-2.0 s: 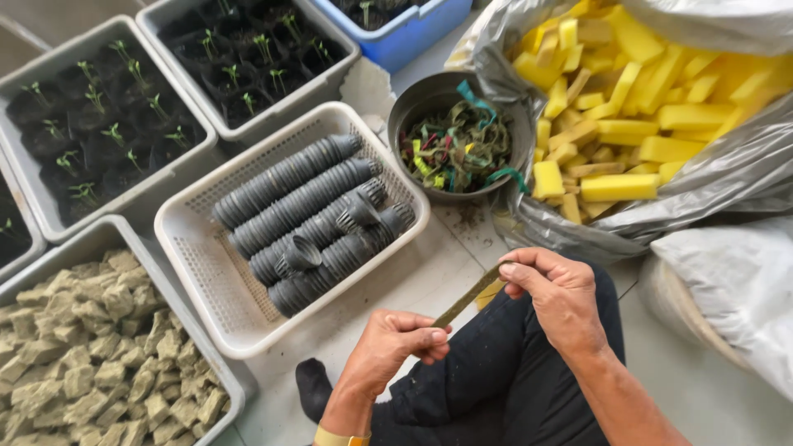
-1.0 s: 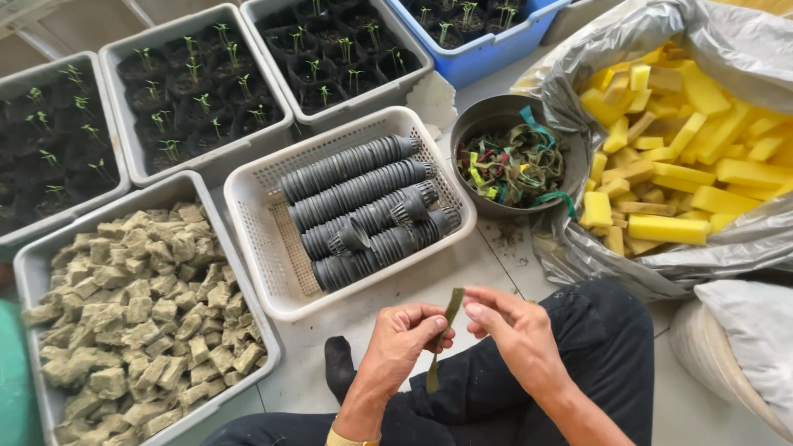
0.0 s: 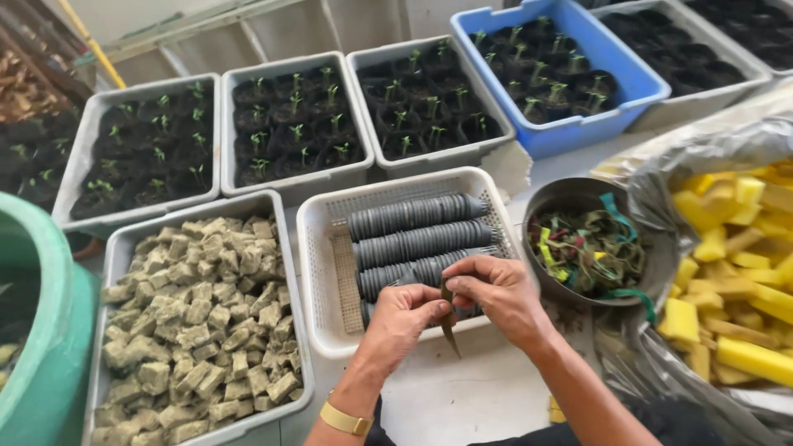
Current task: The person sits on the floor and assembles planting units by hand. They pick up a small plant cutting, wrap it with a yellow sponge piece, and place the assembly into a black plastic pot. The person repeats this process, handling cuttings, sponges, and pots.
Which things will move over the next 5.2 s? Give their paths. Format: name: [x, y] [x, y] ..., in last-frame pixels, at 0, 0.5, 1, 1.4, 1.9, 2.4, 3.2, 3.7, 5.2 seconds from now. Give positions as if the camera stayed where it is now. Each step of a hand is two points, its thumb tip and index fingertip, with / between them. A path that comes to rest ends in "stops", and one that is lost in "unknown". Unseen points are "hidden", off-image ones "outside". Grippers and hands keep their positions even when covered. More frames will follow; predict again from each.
olive green fabric strip: [447, 318] [453, 311] [470, 297] [447, 327] [460, 319] [472, 301] [446, 318] [443, 329] [450, 302]
left hand: [447, 303]/[454, 300] [454, 316]/[457, 316] [457, 309]/[457, 302] [443, 300]/[450, 307] [446, 307]/[462, 312] [459, 347]/[466, 317] [441, 303]/[451, 302] [437, 302]/[445, 302] [421, 299]/[425, 290]
right hand: [454, 281]/[448, 276] [469, 270]/[463, 267] [481, 278]/[470, 271] [460, 293]/[452, 281] [473, 275]/[466, 268] [492, 261]/[486, 255] [464, 282]/[456, 274] [454, 301]/[446, 291] [472, 290]/[469, 286]

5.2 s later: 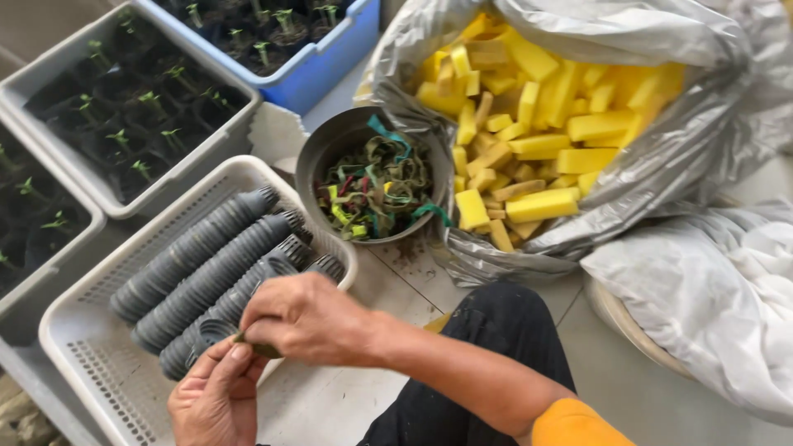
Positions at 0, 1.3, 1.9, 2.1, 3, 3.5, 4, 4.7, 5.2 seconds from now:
olive green fabric strip: [258, 346] [346, 367] [311, 374] [207, 373] [251, 378] [264, 383] [227, 379] [109, 418] outside
yellow sponge piece: [543, 204] [530, 162] [304, 321] [195, 333] [241, 338] [247, 347] [216, 362] [94, 401] outside
left hand: [237, 352]/[239, 339] [325, 361]/[330, 349] [299, 381]/[300, 366] [193, 386]/[194, 370] [223, 391]/[179, 352] [237, 379]/[229, 357] [188, 389]/[188, 369] outside/[37, 424] outside
right hand: [254, 334]/[251, 329] [543, 185]/[545, 173] [309, 349]/[290, 319] [207, 413]/[181, 382] [244, 359]/[238, 351] [243, 360]/[242, 357] [258, 341]/[245, 340] [290, 307]/[305, 288] [184, 403]/[170, 382]

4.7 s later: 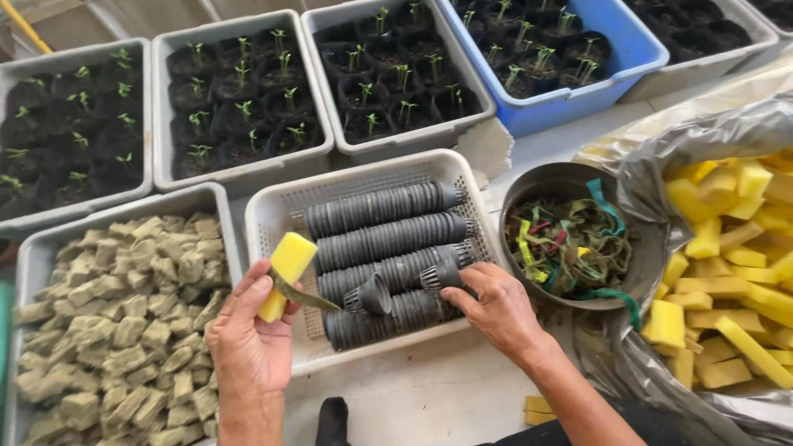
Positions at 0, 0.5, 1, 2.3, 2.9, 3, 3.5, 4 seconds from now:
olive green fabric strip: [301, 294] outside outside [32, 414] [147, 405] [130, 423] [108, 415] outside
yellow sponge piece: [285, 273] outside outside [24, 414] [155, 386] [147, 396] [117, 397] outside
flat beige rockwool piece: hidden hidden hidden [244, 321] [173, 348] [141, 366] [112, 371] outside
left hand: [261, 285]/[262, 267] outside outside [11, 428]/outside [134, 408]/[139, 381] [125, 426]/[117, 398] [106, 417]/[104, 397] outside
right hand: [449, 292]/[465, 284] [351, 318]/[351, 295] [213, 355]/[200, 338] [253, 322]/[244, 307] [193, 345]/[181, 335] [185, 347]/[176, 335] [151, 357]/[143, 343] [229, 400]/[214, 402]

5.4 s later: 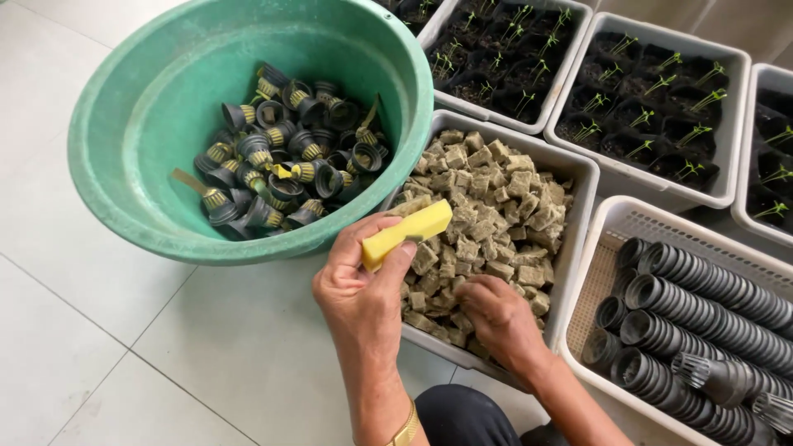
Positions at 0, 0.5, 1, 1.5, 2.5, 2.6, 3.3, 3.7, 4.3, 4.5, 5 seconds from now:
olive green fabric strip: [413, 239] [424, 240] [428, 240] hidden hidden hidden hidden hidden hidden hidden outside
yellow sponge piece: [406, 232] [418, 232] [423, 233] [479, 278] [497, 283] [462, 247] [466, 248] [493, 280] [508, 298] [544, 348] outside
flat beige rockwool piece: [410, 207] [427, 209] [430, 208] [501, 267] [516, 268] [478, 227] [483, 228] [513, 268] [534, 288] [574, 334] outside
beige rockwool cube: hidden hidden hidden [545, 274] [573, 262] [558, 263] hidden hidden hidden hidden hidden
beige rockwool cube: hidden hidden hidden hidden hidden hidden hidden [562, 290] [563, 303] [598, 321] outside
left hand: [409, 243]/[399, 220] [420, 247]/[410, 225] [423, 246]/[413, 222] [471, 278]/[481, 268] [493, 304]/[511, 292] [463, 267]/[469, 250] [465, 258]/[467, 237] [487, 288]/[499, 274] [501, 301]/[515, 289] [527, 354]/[555, 332] outside
right hand: [461, 305]/[454, 288] [451, 291]/[447, 270] [533, 255]/[527, 252] [558, 282]/[551, 275] [577, 267]/[568, 260] [578, 262]/[567, 256] [546, 262]/[539, 267] [579, 275]/[557, 257] [576, 308]/[569, 282] [614, 332]/[618, 305] outside

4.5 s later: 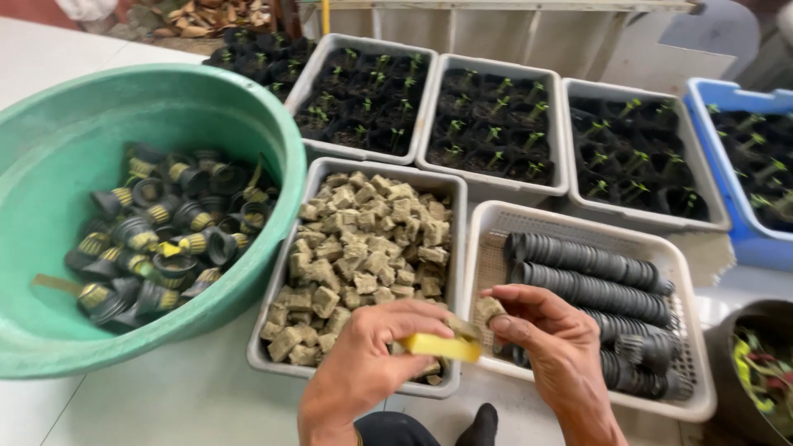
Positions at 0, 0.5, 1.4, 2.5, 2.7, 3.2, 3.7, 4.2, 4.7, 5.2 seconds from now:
olive green fabric strip: hidden outside outside [665, 439] [663, 433] [657, 433] [657, 433] [645, 426] [642, 425] [627, 408]
yellow sponge piece: [441, 347] [578, 445] outside [664, 426] [658, 419] [654, 419] [652, 418] [643, 414] [634, 417] [613, 356]
flat beige rockwool piece: [461, 327] [618, 428] [673, 412] [667, 382] [656, 381] [651, 387] [653, 388] hidden hidden hidden
beige rockwool cube: [489, 310] [643, 431] [694, 416] [655, 358] [652, 360] [659, 383] [657, 383] [649, 389] [648, 400] [624, 385]
left hand: [429, 357]/[446, 330] outside/[611, 435] outside/[692, 440] [646, 439]/[678, 415] [633, 429]/[676, 399] [630, 432]/[666, 403] [628, 430]/[666, 405] [617, 423]/[657, 400] [616, 424]/[664, 407] [607, 370]/[600, 344]
right hand: [503, 316]/[501, 292] outside/[674, 436] [690, 436]/[711, 420] [669, 375]/[665, 362] [661, 373]/[661, 360] [688, 402]/[688, 388] [685, 401]/[689, 385] [680, 405]/[667, 391] [655, 423]/[650, 396] [644, 410]/[638, 383]

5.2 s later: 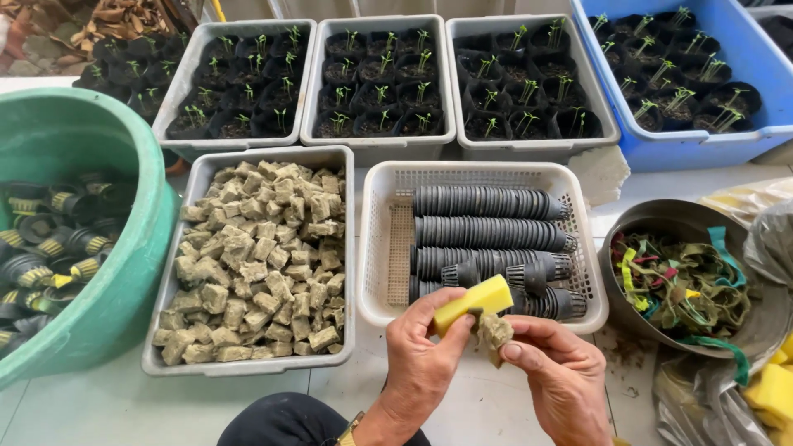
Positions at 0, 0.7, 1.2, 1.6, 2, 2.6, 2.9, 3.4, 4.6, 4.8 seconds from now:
olive green fabric strip: [493, 352] [501, 354] [502, 353] [504, 351] [505, 350] hidden hidden hidden [472, 375] [516, 400]
yellow sponge piece: [473, 305] [503, 307] [494, 318] [492, 318] [488, 315] [478, 320] [485, 331] [467, 327] [496, 331] [498, 336]
beige rockwool cube: [494, 330] [503, 331] [497, 327] [486, 325] [478, 317] [476, 333] [478, 334] [463, 317] [495, 313] [496, 318]
left hand: [468, 319]/[462, 295] [478, 336]/[485, 312] [495, 350]/[489, 313] [484, 348]/[484, 316] [464, 328]/[467, 307] [478, 345]/[479, 323] [486, 353]/[491, 327] [462, 327]/[448, 281] [476, 337]/[477, 317] [484, 348]/[483, 326]
right hand: [512, 350]/[508, 325] [523, 343]/[516, 322] [512, 341]/[514, 319] [499, 345]/[502, 322] [484, 354]/[505, 316] [496, 341]/[507, 317] [490, 353]/[500, 321] [473, 355]/[487, 330] [511, 330]/[511, 331] [511, 338]/[509, 338]

